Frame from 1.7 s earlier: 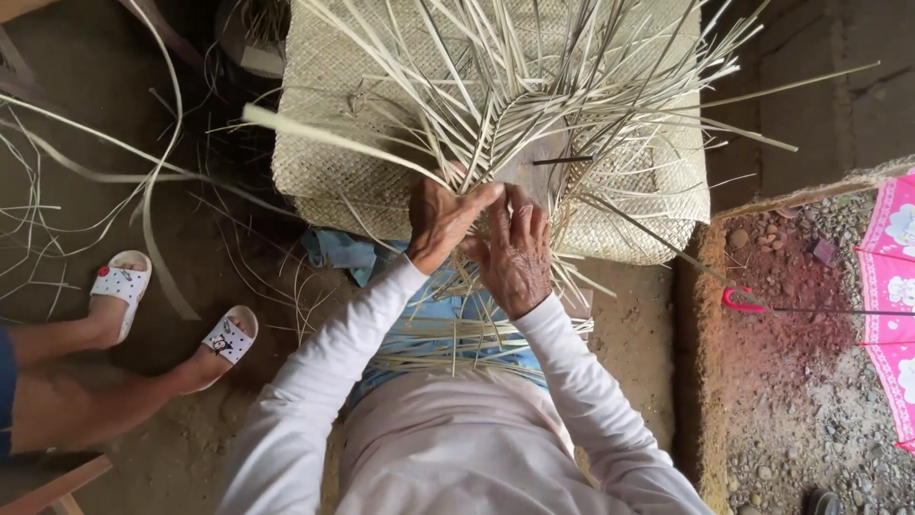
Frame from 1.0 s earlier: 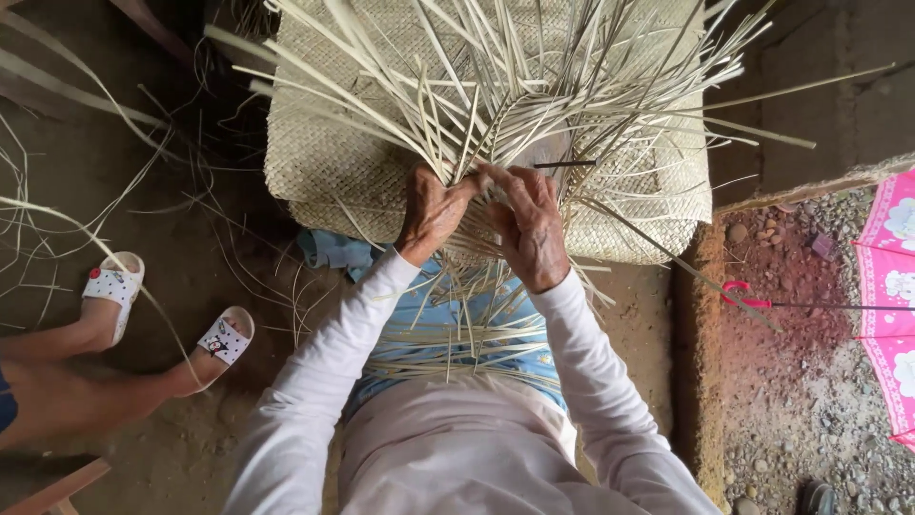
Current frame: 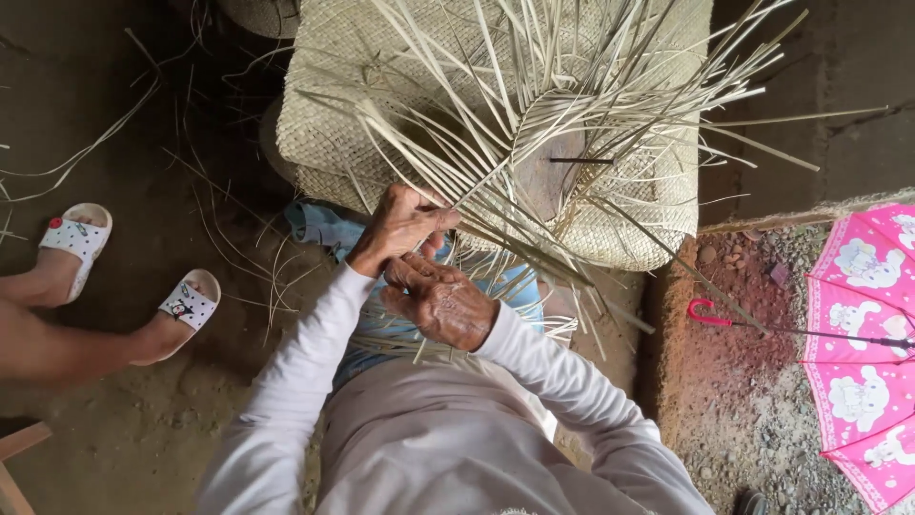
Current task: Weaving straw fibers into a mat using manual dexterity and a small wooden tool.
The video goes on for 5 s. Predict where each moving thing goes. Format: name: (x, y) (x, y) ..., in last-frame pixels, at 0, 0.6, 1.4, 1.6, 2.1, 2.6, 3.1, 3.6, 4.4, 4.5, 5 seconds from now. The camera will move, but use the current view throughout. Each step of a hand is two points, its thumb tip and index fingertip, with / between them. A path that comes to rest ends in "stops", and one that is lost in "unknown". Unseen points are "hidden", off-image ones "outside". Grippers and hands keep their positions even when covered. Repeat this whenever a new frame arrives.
left hand: (463, 218)/(451, 218) (459, 219)/(462, 224) (451, 222)/(454, 232) (449, 228)/(451, 233) (432, 211)/(442, 225) (447, 219)/(446, 219) (460, 211)/(459, 220) stops
right hand: (386, 294)/(390, 296) (501, 211)/(488, 182) (453, 220)/(457, 217) (443, 230)/(445, 215) (459, 229)/(451, 227) (445, 203)/(461, 193) (460, 217)/(464, 214) (464, 213)/(471, 212) (455, 192)/(464, 193) (452, 194)/(454, 188) (463, 210)/(465, 203)

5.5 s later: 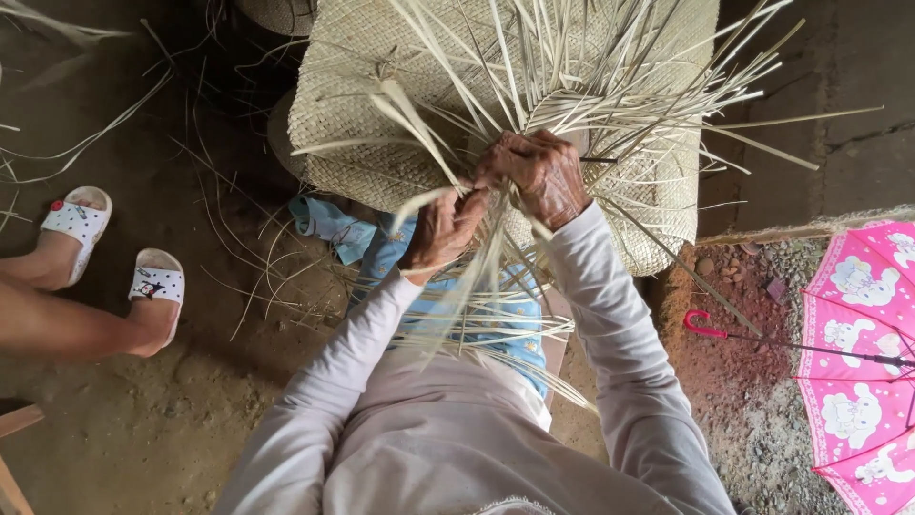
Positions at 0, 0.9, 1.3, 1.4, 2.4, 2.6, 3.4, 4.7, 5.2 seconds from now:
partly woven straw piece with loose strands: (532, 126) (532, 126) (532, 122) (532, 122) (530, 123) (534, 120) (538, 117) (541, 112) (544, 109)
left hand: (479, 196)/(466, 211) (480, 189)/(474, 195) (480, 177)/(477, 188) (478, 179)/(475, 190) (489, 183)/(469, 196) (489, 178)/(472, 190) (499, 178)/(473, 161) (469, 169)/(469, 175) (496, 160)/(484, 167)
right hand: (480, 171)/(477, 164) (486, 186)/(487, 184) (494, 188)/(495, 183) (491, 189)/(494, 182) (489, 185)/(490, 174) (500, 154)/(500, 154) (493, 156)/(513, 135) (535, 180)/(529, 188) (508, 163)/(514, 158)

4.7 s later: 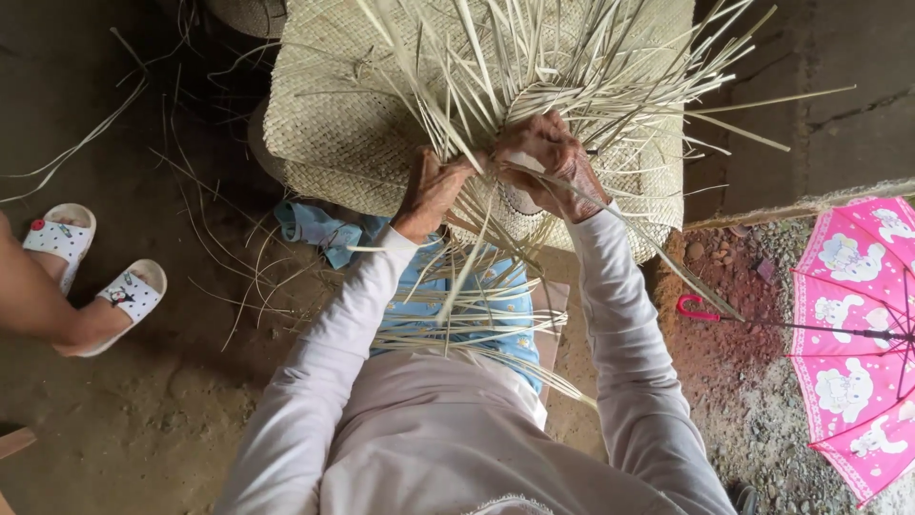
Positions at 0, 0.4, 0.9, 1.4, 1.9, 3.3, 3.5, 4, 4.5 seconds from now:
left hand: (451, 171)/(452, 177) (477, 161)/(466, 169) (437, 155)/(477, 146) (481, 161)/(452, 157) (487, 166)/(452, 164) (480, 155)/(455, 166) (487, 150)/(453, 158) (476, 166)/(449, 143) (484, 168)/(451, 155)
right hand: (510, 185)/(505, 193) (485, 166)/(492, 162) (504, 118)/(509, 128) (489, 141)/(498, 145) (493, 142)/(499, 144) (712, 269)/(701, 274) (532, 174)/(529, 165) (488, 158)/(500, 157) (486, 142)/(493, 140)

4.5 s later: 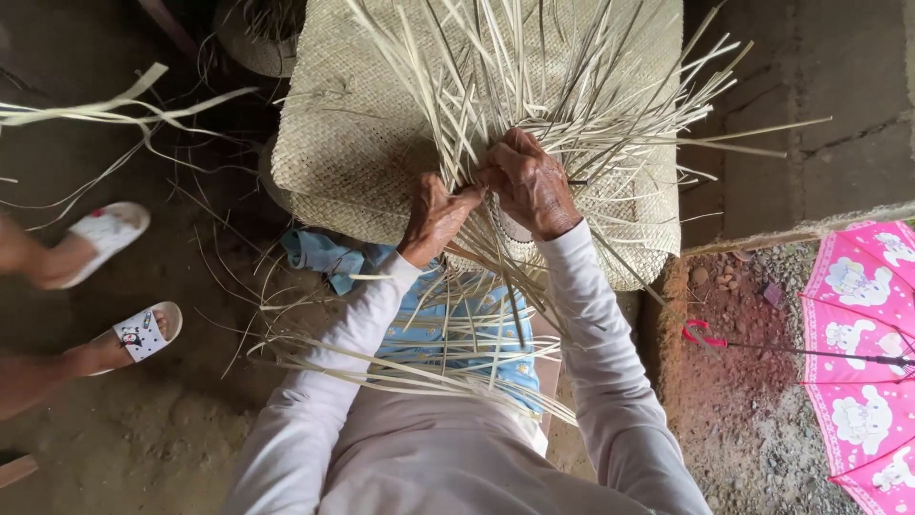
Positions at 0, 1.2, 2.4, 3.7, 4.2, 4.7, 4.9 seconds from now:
partly woven straw piece with loose strands: (515, 132) (515, 132) (521, 138) (517, 138) (510, 150) (501, 162) (503, 158)
left hand: (480, 197)/(450, 185) (472, 192)/(465, 180) (482, 189)/(470, 187) (477, 172)/(461, 178) (456, 201)/(444, 202) (447, 232)/(434, 238) (445, 230)/(440, 233)
right hand: (481, 173)/(487, 171) (481, 170)/(487, 166) (511, 168)/(510, 186) (483, 191)/(484, 186) (398, 285)/(407, 283) (459, 245)/(454, 234) (503, 224)/(492, 185)

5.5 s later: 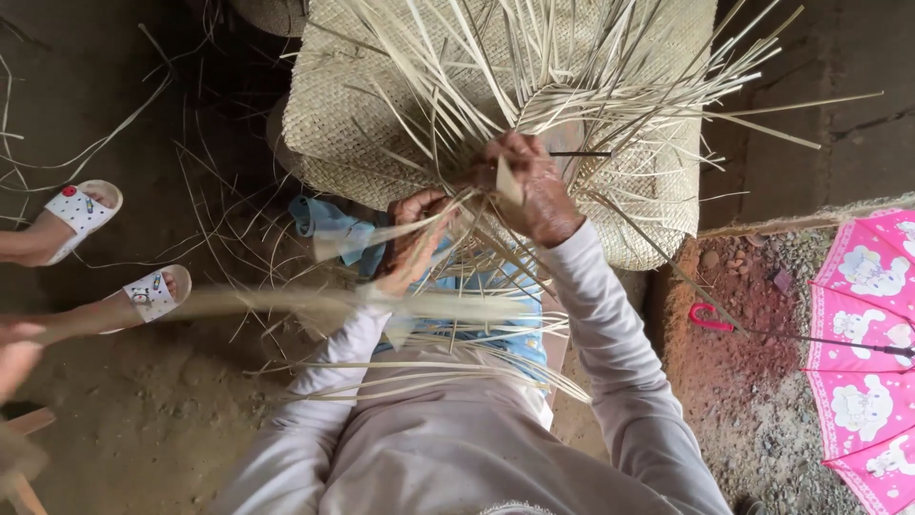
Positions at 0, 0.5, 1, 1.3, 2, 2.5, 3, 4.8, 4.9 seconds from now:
partly woven straw piece with loose strands: (522, 126) (516, 129) (515, 146) (515, 146) (515, 146) (515, 146) (518, 134) stops
bundle of spare straw strips: (457, 355) (457, 355) (457, 355) (457, 355) (457, 328) (476, 331) stops
left hand: (445, 209)/(450, 206) (454, 201)/(456, 209) (397, 204)/(418, 214) (347, 195)/(369, 197) (314, 418)/(304, 436) (408, 203)/(391, 205) (458, 205)/(441, 223) (463, 213)/(466, 219) (456, 211)/(464, 218)
right hand: (470, 196)/(470, 178) (447, 200)/(442, 189) (524, 291)/(515, 285) (463, 413)/(436, 353) (514, 345)/(517, 338) (567, 259)/(570, 233) (492, 181)/(484, 162) (466, 203)/(469, 207) (462, 206)/(463, 203)

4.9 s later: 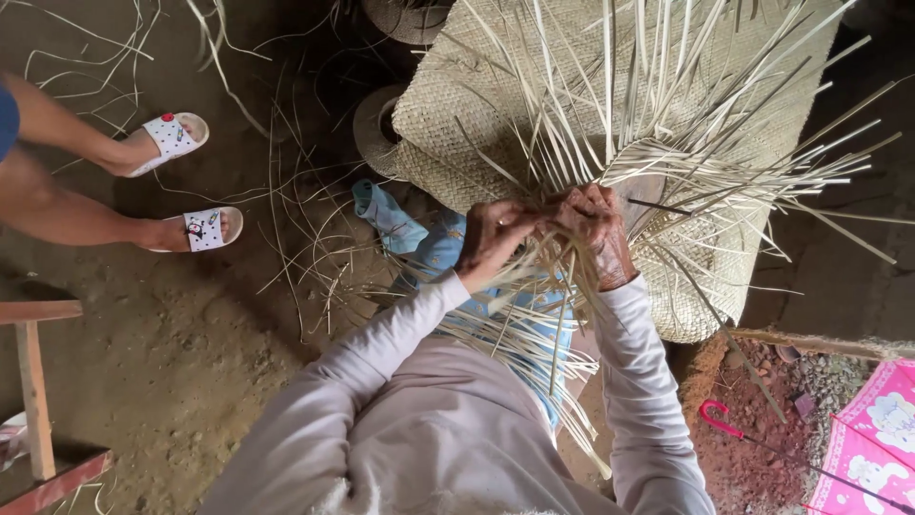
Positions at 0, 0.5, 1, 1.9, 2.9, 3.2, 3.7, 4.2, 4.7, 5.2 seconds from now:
partly woven straw piece with loose strands: (606, 169) (611, 167) (614, 167) (616, 164) (619, 158) stops
left hand: (533, 217)/(538, 226) (547, 223)/(540, 229) (543, 214)/(548, 204) (543, 205)/(536, 209) (562, 205)/(556, 201) (553, 194)/(548, 205) (554, 197)/(536, 198) (565, 198)/(555, 186) (575, 195)/(541, 182) (568, 183)/(543, 190)
right hand: (548, 211)/(549, 209) (553, 205)/(565, 203) (552, 210)/(568, 209) (552, 193)/(566, 184) (576, 180)/(585, 181) (567, 180)/(569, 177) (574, 172)/(582, 163) (591, 154)/(587, 150) (598, 158)/(600, 171) (594, 173)/(601, 183)

